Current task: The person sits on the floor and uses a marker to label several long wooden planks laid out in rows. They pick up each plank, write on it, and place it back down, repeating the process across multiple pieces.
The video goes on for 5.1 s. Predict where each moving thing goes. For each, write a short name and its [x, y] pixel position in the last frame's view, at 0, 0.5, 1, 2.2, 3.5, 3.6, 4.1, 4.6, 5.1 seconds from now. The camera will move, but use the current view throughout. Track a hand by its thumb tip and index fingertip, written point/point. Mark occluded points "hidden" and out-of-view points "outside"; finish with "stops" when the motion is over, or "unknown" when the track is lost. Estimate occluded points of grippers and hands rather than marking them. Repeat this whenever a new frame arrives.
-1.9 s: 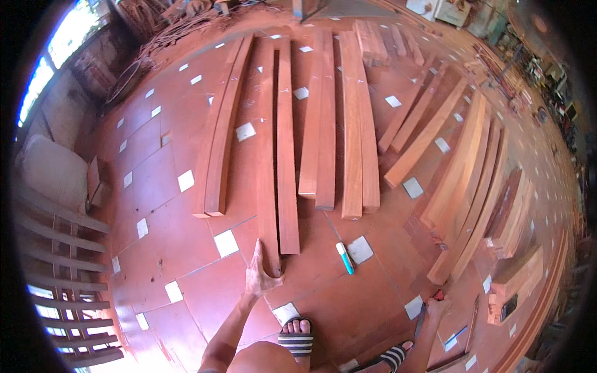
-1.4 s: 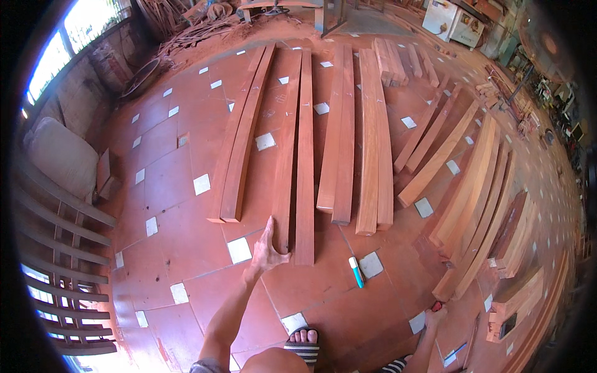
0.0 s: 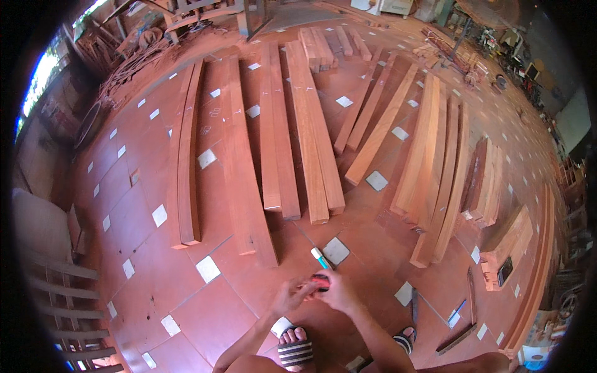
red tape measure: [320, 283] [293, 297] [402, 300] [306, 345] [308, 332] [310, 331] [316, 325] [315, 316] [315, 313]
left hand: [314, 285]/[316, 288] [287, 295]/[287, 294] [115, 237]/[116, 236] [256, 210]/[266, 217] [222, 258]/[214, 254] [211, 255]/[199, 250] [226, 248]/[212, 236] [256, 252]/[244, 231] [245, 248]/[223, 242]
right hand: [311, 294]/[316, 277] [289, 303]/[291, 289] [388, 302]/[389, 303] [301, 333]/[300, 337] [302, 318]/[299, 322] [305, 316]/[302, 320] [308, 309]/[309, 316] [309, 315]/[314, 309] [311, 311]/[313, 306]

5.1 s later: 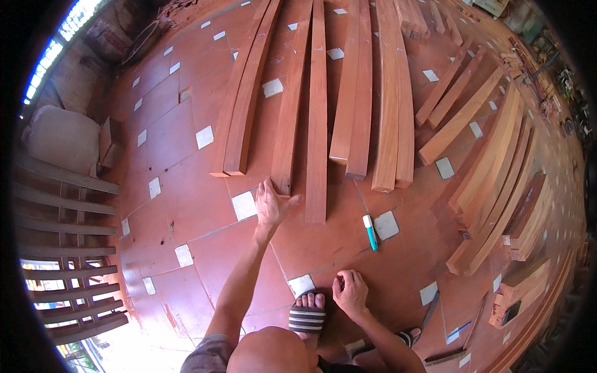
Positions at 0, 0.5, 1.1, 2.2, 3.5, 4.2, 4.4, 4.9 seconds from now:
long wooden plank with dark knot: [292, 89] [280, 96] [276, 97] [279, 84] [272, 87] [287, 87] [292, 85] [297, 86]
left hand: [292, 193]/[269, 180] [271, 186]/[271, 183] [269, 189]/[269, 183] [265, 189]/[264, 183] [251, 182]/[275, 182] [280, 184]/[282, 186] [288, 189]/[274, 188] [292, 192]/[273, 183]

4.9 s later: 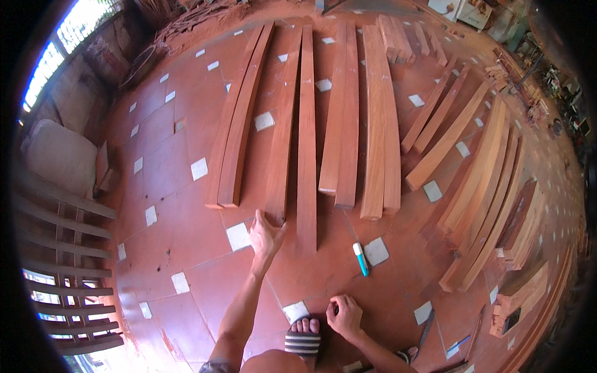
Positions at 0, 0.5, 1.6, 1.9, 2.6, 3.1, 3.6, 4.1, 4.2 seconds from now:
long wooden plank with dark knot: [285, 121] [284, 132] [282, 127] [285, 123] [293, 123] [292, 123] [300, 117] [311, 114] [309, 115]
left hand: [283, 224]/[264, 215] [293, 230]/[273, 218] [270, 229]/[272, 222] [275, 225]/[273, 220] [291, 232]/[275, 222] [289, 234]/[275, 217] [314, 172]/[276, 160] stops

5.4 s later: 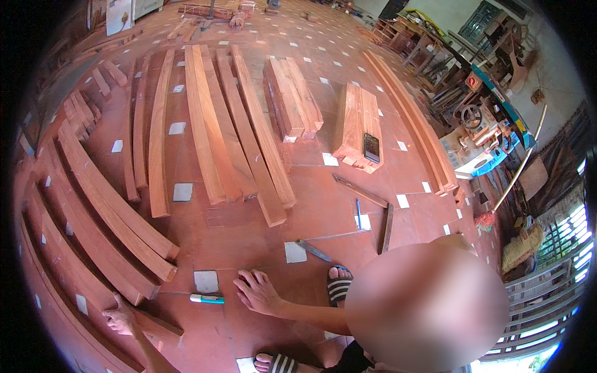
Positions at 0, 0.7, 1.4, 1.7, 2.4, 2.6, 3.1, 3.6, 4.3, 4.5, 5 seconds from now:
left hand: [115, 294]/[102, 312] [109, 292]/[103, 311] [175, 308]/[157, 298] [211, 305]/[198, 289] outside outside [265, 359]/[261, 363] [163, 324]/[162, 331] [159, 324]/[157, 330] [160, 324]/[158, 331] [166, 329]/[165, 334]
right hand: [240, 291]/[237, 279] [266, 270]/[257, 261] [348, 279]/[341, 274] [322, 296]/[316, 292] [303, 306]/[291, 304] [296, 309]/[284, 307] [271, 317]/[259, 315] [280, 321]/[270, 320] [270, 319]/[260, 316] stops

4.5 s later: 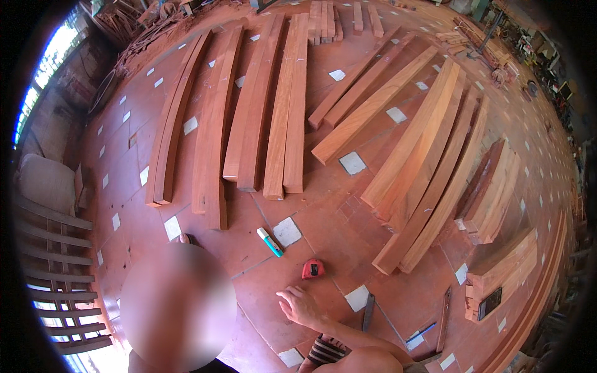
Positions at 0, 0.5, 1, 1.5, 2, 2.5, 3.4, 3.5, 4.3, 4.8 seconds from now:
left hand: [222, 204]/[215, 204] [221, 211]/[216, 211] [220, 222]/[215, 221] [222, 256]/[218, 255] [217, 256]/[213, 254] [213, 254]/[211, 252] unknown
right hand: [281, 302]/[279, 292] [283, 302]/[281, 293] [285, 302]/[283, 293] [287, 301]/[285, 292] [287, 301]/[285, 293] [286, 302]/[285, 293] [288, 302]/[285, 294] [289, 302]/[287, 293] [290, 301]/[286, 293] [288, 292]/[287, 282]

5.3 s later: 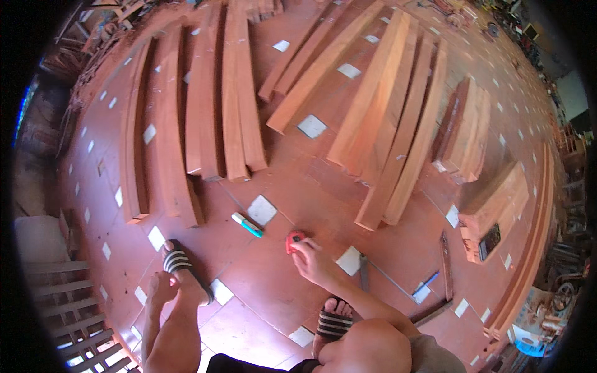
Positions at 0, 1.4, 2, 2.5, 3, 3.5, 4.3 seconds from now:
long reddish wooden plank: [125, 135] [125, 135] [125, 135] [125, 135] [125, 135] [116, 142] [110, 158]
long reddish wooden plank: [134, 133] [134, 133] [134, 133] [134, 133] [134, 133] [128, 135] [123, 152]
long brown wooden plank: [404, 135] [414, 114] [409, 96] stops
left hand: [179, 282]/[178, 281] [189, 273]/[182, 275] [187, 231]/[183, 226] [179, 205]/[175, 200] [149, 181]/[124, 183] [153, 175]/[129, 173] [164, 227]/[144, 216]
right hand: [296, 254]/[296, 244] [368, 207]/[391, 190] [364, 203]/[386, 189] [328, 258]/[329, 245] [338, 236]/[334, 219] [272, 214]/[265, 196] [173, 258]/[162, 225]

